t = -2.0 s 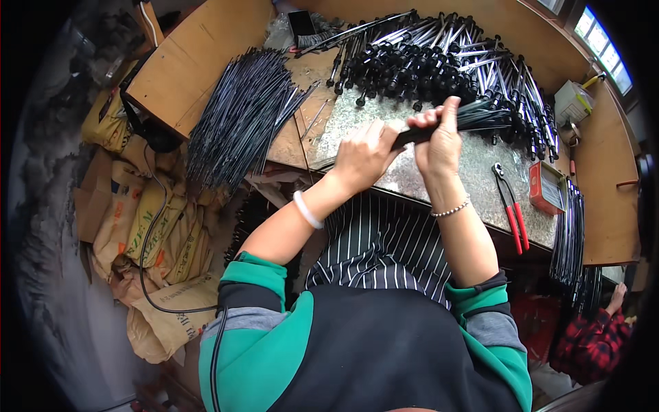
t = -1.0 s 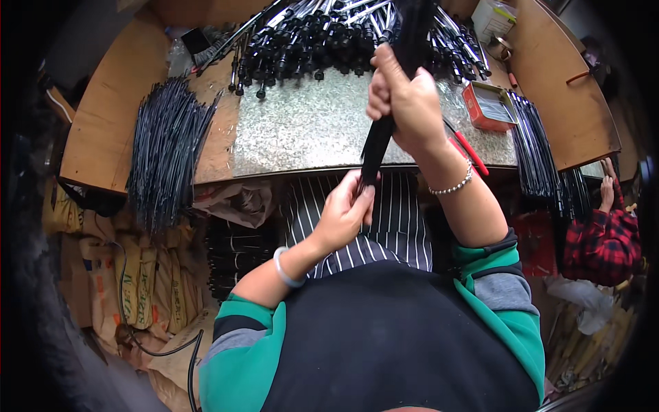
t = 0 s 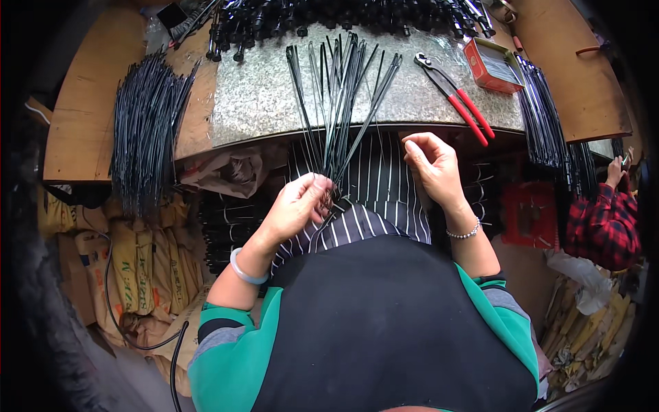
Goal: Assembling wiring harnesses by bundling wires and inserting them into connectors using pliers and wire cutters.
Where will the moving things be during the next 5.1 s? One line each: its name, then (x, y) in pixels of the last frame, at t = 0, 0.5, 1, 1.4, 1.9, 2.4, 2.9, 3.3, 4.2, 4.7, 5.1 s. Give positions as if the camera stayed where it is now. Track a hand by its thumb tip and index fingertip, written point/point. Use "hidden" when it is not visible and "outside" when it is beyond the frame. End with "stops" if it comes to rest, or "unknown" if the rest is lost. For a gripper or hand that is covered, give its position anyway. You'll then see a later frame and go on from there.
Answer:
bundle of black umbrella ribs: (338, 118) (334, 122) (335, 112) (341, 75) (349, 60) (360, 79) (348, 113) (345, 119) (451, 41) (415, 48) (430, 40)
small bunch of black ribs: hidden hidden hidden hidden hidden hidden hidden hidden (338, 118) (328, 111) (316, 92)
left hand: (321, 177)/(329, 191) (313, 175)/(313, 188) (284, 178)/(300, 188) (366, 212)/(365, 213) outside outside (340, 55)/(319, 12) (340, 199)/(340, 218) (367, 233)/(362, 260) (358, 191)/(361, 224) (307, 175)/(309, 198)
right hand: (407, 145)/(403, 141) (397, 141)/(393, 139) (390, 140)/(383, 138) (359, 140)/(334, 133) (409, 174)/(375, 141) (409, 173)/(384, 132) (513, 118)/(475, 73) (512, 124)/(485, 86) (459, 124)/(444, 96) (422, 133)/(407, 109) (436, 120)/(422, 96)

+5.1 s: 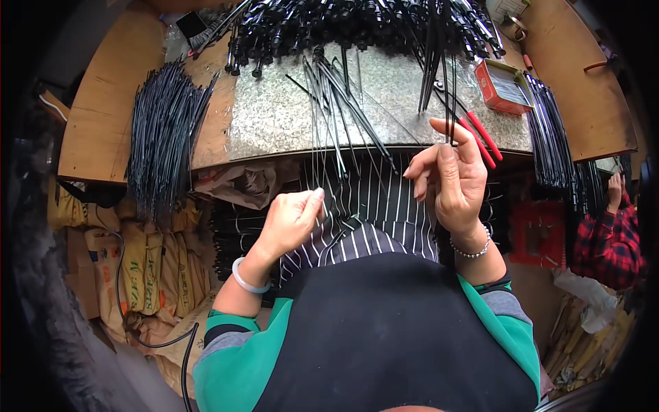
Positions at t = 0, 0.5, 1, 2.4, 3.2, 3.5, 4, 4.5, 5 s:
bundle of black umbrella ribs: (441, 67) (403, 71) (505, 70) (427, 69) (468, 43) (459, 40) (453, 37) (454, 40) (432, 54)
small bunch of black ribs: (332, 113) (333, 108) (330, 93) (332, 117) (320, 92) (275, 89) (197, 110) (212, 103) (212, 103)
left hand: (321, 193)/(321, 215) (396, 237)/(391, 246) (380, 116)/(364, 112) (398, 213)/(394, 228) (296, 60)/(289, 66) (240, 38)/(235, 42) (175, 65)/(169, 62) (318, 175)/(324, 187) (337, 68)/(314, 51)
right hand: (445, 146)/(432, 122) (410, 135)/(394, 113) (510, 119)/(491, 94) (424, 124)/(412, 109) (488, 98)/(469, 83) (473, 98)/(458, 83) (475, 98)/(458, 82) (472, 108)/(457, 93) (465, 134)/(442, 121)

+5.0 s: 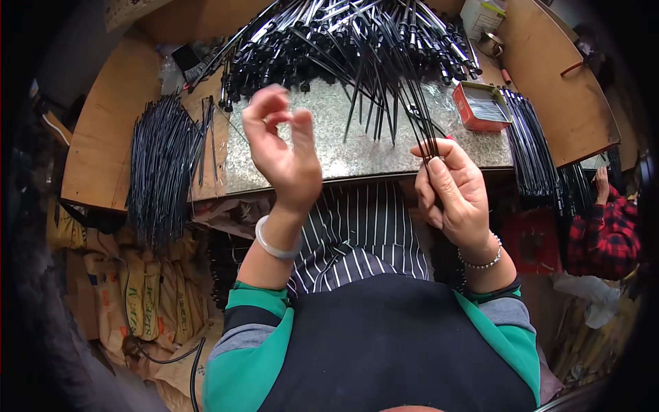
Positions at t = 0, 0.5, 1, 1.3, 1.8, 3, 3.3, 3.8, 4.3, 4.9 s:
bundle of black umbrella ribs: (402, 88) (387, 131) (384, 151) (384, 144) (386, 143) (388, 145) (389, 145) (390, 147) (389, 150) (392, 156)
thin metal wire: hidden hidden hidden hidden hidden (417, 148) (413, 147) (403, 152) (403, 154) (410, 207)
left hand: (315, 111)/(295, 94) (388, 72)/(398, 72) (385, 139)/(399, 126) (385, 148)/(384, 122) (384, 154)/(420, 153) unknown
right hand: (435, 160)/(413, 150) (413, 213)/(408, 209) (402, 156)/(405, 147) (375, 145)/(374, 137) (463, 105)/(463, 97) (440, 155)/(436, 144) (436, 154)/(432, 143) (427, 158)/(422, 147) (420, 158)/(413, 138) (467, 109)/(468, 105)

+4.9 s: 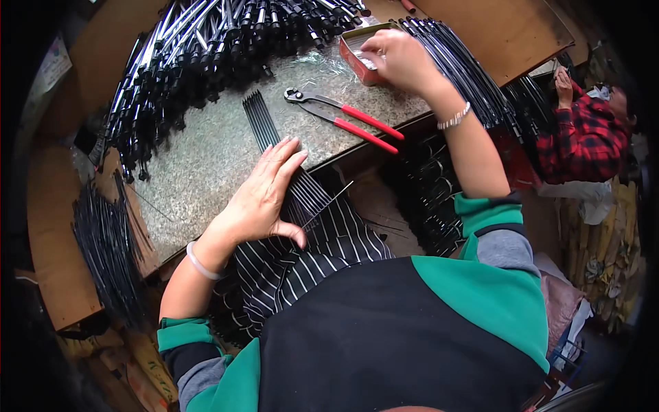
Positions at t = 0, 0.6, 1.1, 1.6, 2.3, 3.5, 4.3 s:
bundle of black umbrella ribs: (284, 160) (274, 245) (262, 249) (263, 254) (269, 254) (317, 157) (313, 174)
thin metal wire: (325, 207) (282, 327) (243, 336) (240, 340) (241, 339) hidden hidden
thin metal wire: hidden hidden (300, 159) (292, 167) (293, 172) (303, 97) (252, 114)
umbrella shaft with black cap: hidden hidden hidden hidden hidden (93, 88) (200, 225)
left hand: (303, 235)/(302, 153) (310, 282)/(286, 230) (278, 296)/(282, 255) (278, 303)/(280, 259) (280, 310)/(283, 266) unknown
right hand: (362, 62)/(363, 56) (354, 102)/(352, 97) (326, 166)/(315, 159) (320, 172)/(307, 165) (324, 181)/(294, 162) (313, 201)/(293, 190) (295, 211)/(282, 208)

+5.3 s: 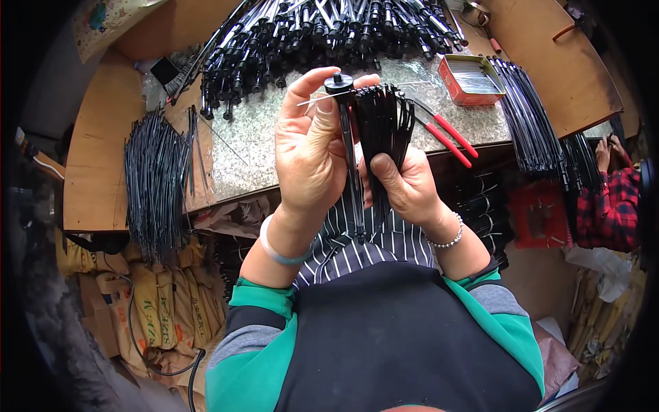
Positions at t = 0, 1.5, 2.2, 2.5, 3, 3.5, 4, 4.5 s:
bundle of black umbrella ribs: (383, 134) (382, 141) (370, 137) (367, 142) (367, 145) (370, 152) (366, 154) (334, 160)
thin metal wire: (362, 92) (401, 106) (377, 92) (375, 96) (374, 101) (381, 106) (383, 120) (354, 148)
umbrella shaft with black cap: (350, 154) (366, 143) (355, 124) (349, 130) (350, 133) (361, 141) (358, 144) (329, 153)
left hand: (318, 99)/(332, 65) (356, 108)/(352, 80) (355, 102)/(360, 82) (336, 104)/(339, 84) (341, 113)/(346, 90) (341, 116)/(355, 91) (330, 120)/(359, 98) (376, 148)/(370, 115)
right hand: (380, 158)/(359, 170) (377, 151)/(368, 126) (360, 148)/(365, 132) (369, 151)/(380, 131) (373, 148)/(378, 133) (377, 150)/(379, 138) (368, 155)/(372, 147) (349, 205)/(354, 163)

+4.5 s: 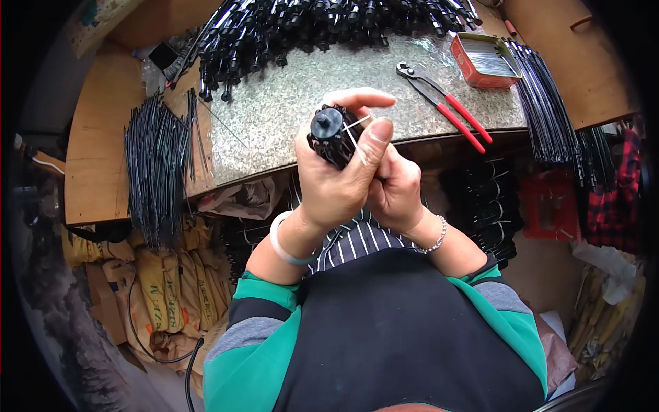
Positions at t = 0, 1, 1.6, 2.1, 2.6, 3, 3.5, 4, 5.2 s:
bundle of black umbrella ribs: (335, 142) (293, 139) (301, 138) (305, 153) (301, 149) (307, 145) (331, 150) (346, 127) (368, 53)
red-handled pliers: (445, 104) (437, 101) (402, 149) (405, 191) (395, 175) (395, 164) (420, 152) (445, 102) (484, 110)
thin metal wire: (355, 129) (316, 119) (320, 117) (328, 139) (321, 134) (325, 130) hidden hidden hidden
umbrella shaft with black cap: (329, 134) (290, 127) (298, 126) (303, 140) (299, 137) (305, 133) (333, 136) (377, 140) (367, 11)
left hand: (380, 129)/(375, 92) (322, 110)/(325, 98) (328, 114)/(331, 105) (339, 130)/(347, 117) (340, 128)/(347, 118) (345, 125)/(345, 107) (364, 134)/(365, 111) (236, 92)/(271, 67) (377, 2)/outside
right hand: (351, 191)/(359, 145) (453, 140)/(457, 139) (431, 197)/(438, 177) (442, 259)/(419, 217) (415, 213)/(414, 156) (426, 200)/(409, 137) (446, 177)/(463, 158) (397, 150)/(418, 77) (384, 41)/outside

